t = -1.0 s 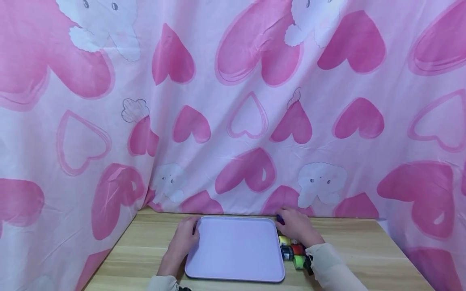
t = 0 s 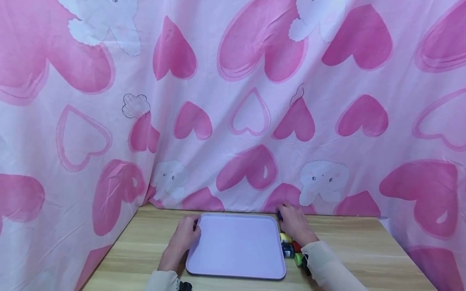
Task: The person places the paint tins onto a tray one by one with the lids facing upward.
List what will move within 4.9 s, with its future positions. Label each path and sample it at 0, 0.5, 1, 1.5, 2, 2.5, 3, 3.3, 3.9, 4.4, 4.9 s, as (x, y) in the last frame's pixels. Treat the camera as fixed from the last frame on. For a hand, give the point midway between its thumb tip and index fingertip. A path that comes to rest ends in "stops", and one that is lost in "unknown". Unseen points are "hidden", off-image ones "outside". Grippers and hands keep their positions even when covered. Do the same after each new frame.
dark blue paint tin: (280, 214) (279, 213) (279, 209) (276, 212) (272, 219) stops
right hand: (279, 218) (280, 217) (279, 211) (274, 213) (271, 220) (270, 222) (275, 217) (281, 216) (285, 220) stops

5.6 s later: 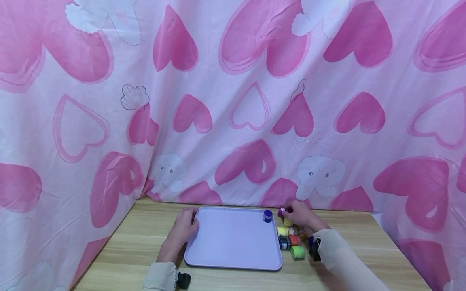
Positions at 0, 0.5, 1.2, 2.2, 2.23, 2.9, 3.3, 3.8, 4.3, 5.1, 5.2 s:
purple paint tin: (282, 212) (282, 209) (277, 201) (260, 209) (260, 210) (258, 215) stops
right hand: (284, 215) (282, 213) (278, 204) (260, 212) (260, 212) (257, 216) (257, 216) (255, 215) (261, 212) (281, 212) (283, 213)

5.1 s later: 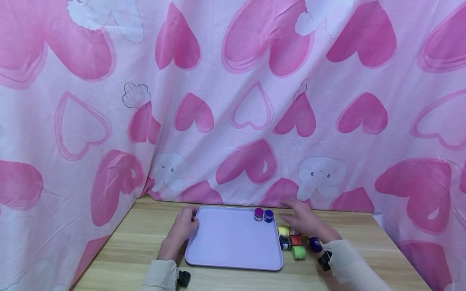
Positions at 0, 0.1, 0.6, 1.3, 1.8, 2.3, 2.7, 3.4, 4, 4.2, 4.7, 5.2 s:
yellow paint tin: hidden hidden (290, 219) (290, 220) (285, 217) (275, 215) (267, 213) (257, 212) (251, 211) stops
right hand: (282, 212) (284, 214) (288, 221) (287, 221) (283, 217) (275, 214) (266, 213) (255, 211) (249, 213) stops

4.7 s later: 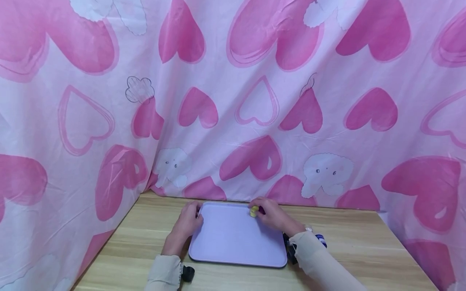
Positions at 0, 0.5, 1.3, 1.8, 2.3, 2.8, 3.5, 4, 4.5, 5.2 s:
yellow paint tin: (287, 228) (287, 228) (287, 228) (287, 228) (287, 228) (287, 228) (287, 227) (288, 225) (286, 223) (282, 217)
right hand: (253, 213) (254, 213) (271, 214) (282, 216) (288, 224) (291, 228) (289, 230) (290, 228) (289, 225) (284, 216)

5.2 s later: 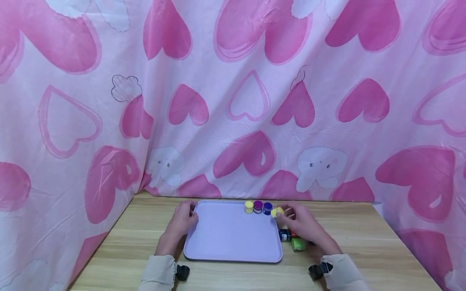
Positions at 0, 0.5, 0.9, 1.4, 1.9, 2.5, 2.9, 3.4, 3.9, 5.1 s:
right hand: (278, 212) (271, 217) (270, 218) (269, 219) (269, 219) (273, 211) (282, 210) (294, 213) (297, 218) (296, 225)

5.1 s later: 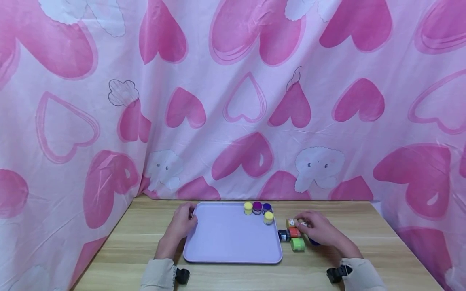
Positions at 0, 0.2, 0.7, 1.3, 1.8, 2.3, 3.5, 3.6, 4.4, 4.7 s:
gold paint tin: (291, 223) (291, 222) (289, 220) (289, 213) (283, 213) (276, 215) (261, 216) stops
right hand: (295, 225) (295, 224) (293, 220) (294, 213) (287, 214) (280, 215) (262, 216) (262, 216) (260, 219) (259, 221)

